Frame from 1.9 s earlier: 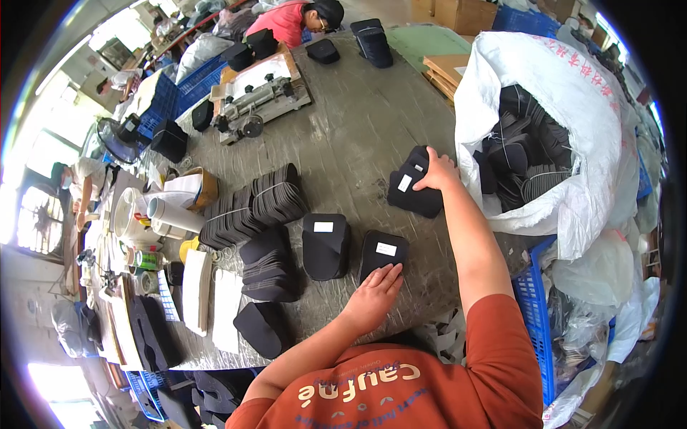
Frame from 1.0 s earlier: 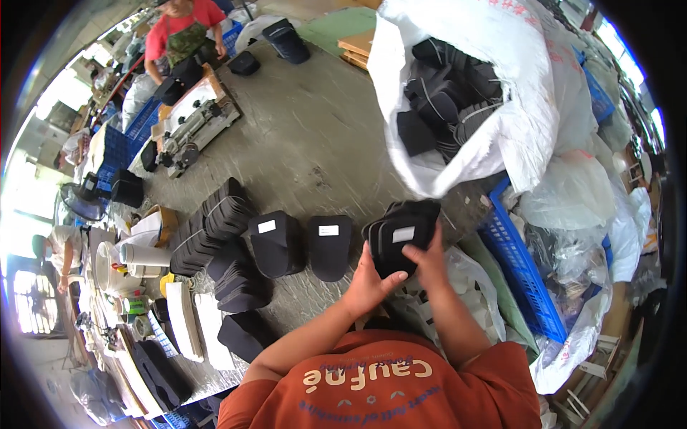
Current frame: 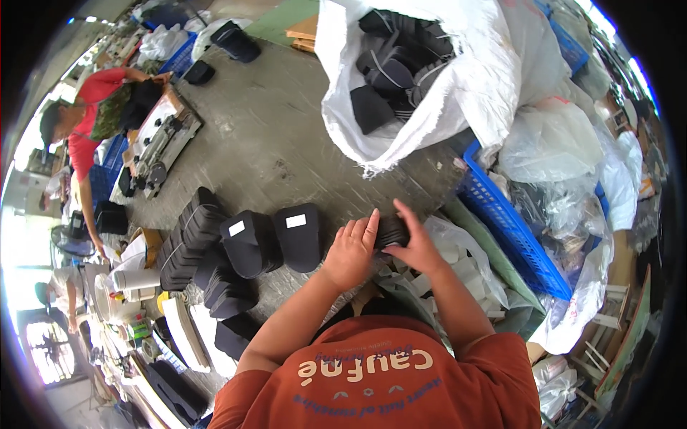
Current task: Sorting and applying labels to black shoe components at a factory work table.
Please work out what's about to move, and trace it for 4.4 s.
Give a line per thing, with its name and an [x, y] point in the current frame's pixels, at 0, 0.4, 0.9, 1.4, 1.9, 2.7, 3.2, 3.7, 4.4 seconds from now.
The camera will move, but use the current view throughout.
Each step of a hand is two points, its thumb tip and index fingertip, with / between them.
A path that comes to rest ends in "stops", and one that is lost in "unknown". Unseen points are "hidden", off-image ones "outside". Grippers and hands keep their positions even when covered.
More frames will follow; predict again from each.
labeled stack of black shoe pieces: [386, 233] [306, 228] [307, 230] [299, 218] [300, 215] [308, 217] [301, 221] [328, 225] [339, 250]
left hand: [367, 252]/[371, 211] [293, 246]/[281, 228] [245, 253]/[230, 243] [250, 237]/[221, 232] [290, 234]/[280, 235] [252, 247]/[248, 255] [246, 235]/[226, 235] [311, 246]/[317, 246] [356, 289]/[318, 240]
right hand: [385, 251]/[396, 201] [303, 215]/[305, 198] [302, 227]/[332, 182] [290, 214]/[313, 185] [296, 207]/[314, 185] [297, 207]/[319, 185] [288, 216]/[303, 189] [332, 213]/[329, 199] [359, 278]/[338, 242]

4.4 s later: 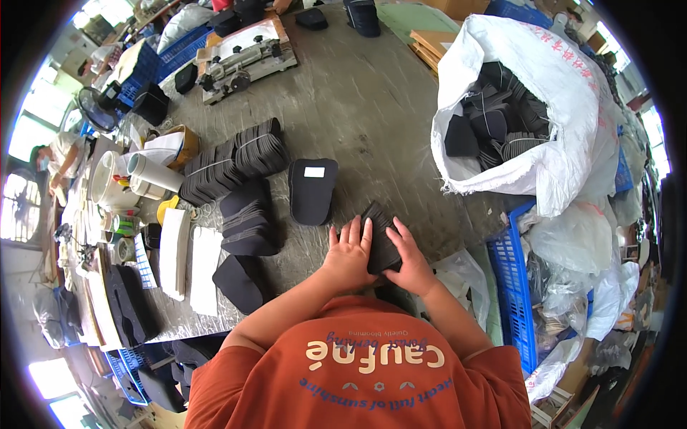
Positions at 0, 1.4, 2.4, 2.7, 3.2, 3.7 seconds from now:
labeled stack of black shoe pieces: [380, 238] hidden [453, 198] [345, 201] [355, 188] [348, 200]
pale rubber band: hidden hidden [332, 220] [298, 236] [362, 221] [369, 229]
left hand: [376, 280]/[364, 220] [209, 235]/[207, 236] [287, 217]/[293, 234] [346, 305]/[385, 264] [325, 278]/[322, 265] [333, 226]/[342, 186]

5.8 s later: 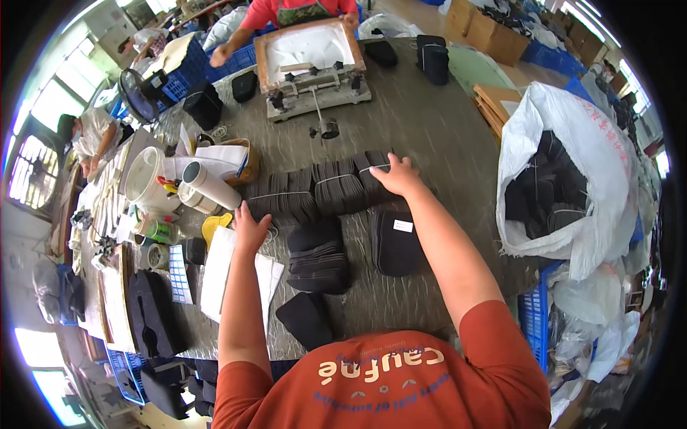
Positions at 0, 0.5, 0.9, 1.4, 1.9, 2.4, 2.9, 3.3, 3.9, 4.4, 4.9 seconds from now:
labeled stack of black shoe pieces: [396, 241] [403, 244] [417, 280] [419, 288] [409, 287] [402, 290] [399, 299] [434, 259] [413, 265] [461, 273] [444, 267]
pale rubber band: hidden hidden hidden hidden hidden hidden hidden hidden hidden [380, 276] [470, 301]
left hand: [268, 217]/[243, 203] [394, 239]/[380, 236] [391, 306]/[402, 255] [391, 313]/[395, 259] [397, 311]/[391, 263] [372, 278]/[372, 264] [402, 275]/[393, 264] [258, 247]/[256, 246] [259, 237]/[258, 237] [364, 259]/[373, 262] [412, 367]/[460, 334]
right hand: [371, 173]/[392, 157] [404, 240]/[401, 233] [414, 299]/[439, 264] [429, 272]/[411, 239] [406, 306]/[386, 264] [417, 302]/[395, 269] [424, 311]/[400, 273] [462, 288]/[440, 246] [401, 289]/[371, 228] [398, 306]/[367, 230] [442, 280]/[454, 219]

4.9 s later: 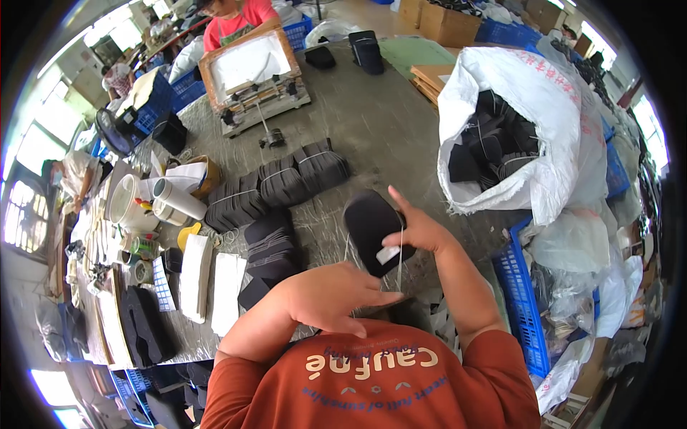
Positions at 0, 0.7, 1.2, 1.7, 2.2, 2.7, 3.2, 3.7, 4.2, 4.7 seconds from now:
labeled stack of black shoe pieces: [379, 232] [390, 254] [400, 216] [354, 147] [357, 155] [363, 158] [354, 152] stops
fanned stack of black shoe pieces: [274, 257] [274, 257] [274, 257] [274, 257] [274, 257] [274, 257] [274, 259] [325, 258] [350, 269] [347, 271]
small stack of plain black shoe pieces: [254, 294] [254, 294] [254, 294] [254, 294] [254, 294] [254, 294] [270, 307] [263, 297] [269, 301] [269, 301]
pale rubber band: [401, 255] [401, 224] [400, 209] [350, 140] [355, 147] [358, 147] [350, 141] stops
left hand: [359, 335]/[401, 293] [379, 286]/[385, 240] [348, 260]/[341, 227] [226, 244]/[217, 231] [212, 219]/[209, 221] [224, 213]/[210, 211] [262, 309]/[241, 312] [295, 318]/[255, 290] [345, 297]/[335, 250] [338, 303]/[322, 260]
right hand: [385, 247]/[390, 189] [390, 276]/[396, 228] [402, 239]/[423, 199] [350, 169]/[365, 138] [355, 154]/[370, 136] [363, 153]/[378, 134] [292, 270]/[283, 226] [350, 271]/[335, 236] [368, 277]/[361, 237] [358, 284]/[355, 238]

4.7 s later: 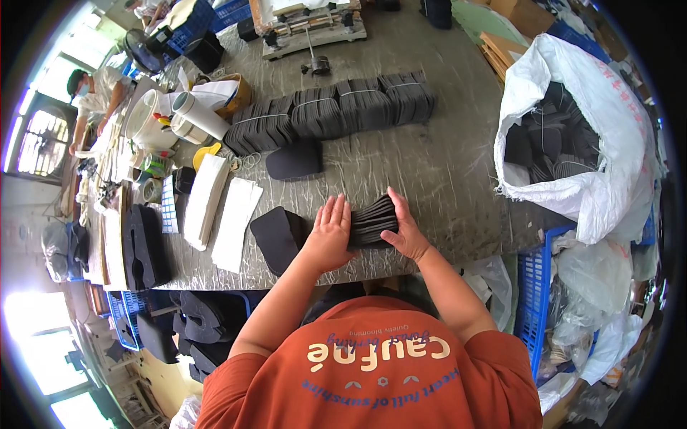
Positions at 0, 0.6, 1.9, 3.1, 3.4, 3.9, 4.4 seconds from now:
fanned stack of black shoe pieces: [372, 222] [377, 218] [379, 229] [384, 224] [386, 241] [387, 255] [381, 244]
left hand: [353, 254]/[347, 204] [367, 247]/[355, 200] [353, 241]/[367, 204] [353, 232]/[362, 213] [355, 229]/[358, 222] [377, 248]/[378, 245] [337, 198]/[327, 192]
right hand: [381, 240]/[389, 188] [385, 242]/[405, 193] [398, 254]/[406, 241] [402, 245]/[409, 231] [402, 251]/[409, 238] [398, 263]/[403, 246] [395, 249]/[395, 225]

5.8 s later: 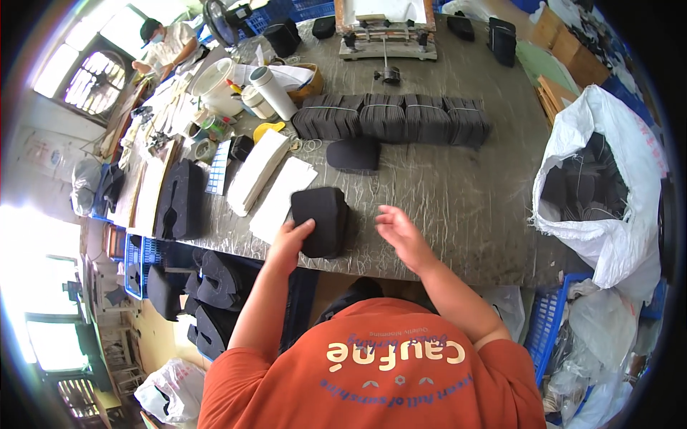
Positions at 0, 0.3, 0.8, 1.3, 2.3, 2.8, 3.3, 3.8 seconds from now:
fanned stack of black shoe pieces: [320, 221] [325, 219] [351, 218] [321, 196] stops
white label sheet: [281, 198] [281, 198] [293, 189] [286, 204] [277, 215] [275, 202] stops
small white sticker label: hidden hidden hidden hidden [307, 206] [356, 212] [351, 215] [350, 211]
left hand: [310, 223]/[309, 221] [297, 213]/[321, 212] [304, 198]/[286, 188] [291, 192]/[288, 190] [306, 194]/[304, 199] [316, 241]/[316, 236] [317, 242]/[320, 236] [319, 240]/[323, 234]
right hand: [378, 230]/[380, 209] [338, 199]/[342, 201] [367, 217]/[380, 196] [379, 220]/[396, 191] [312, 218]/[310, 212] [364, 207]/[363, 207] [360, 211]/[360, 212] [360, 211]/[375, 195]

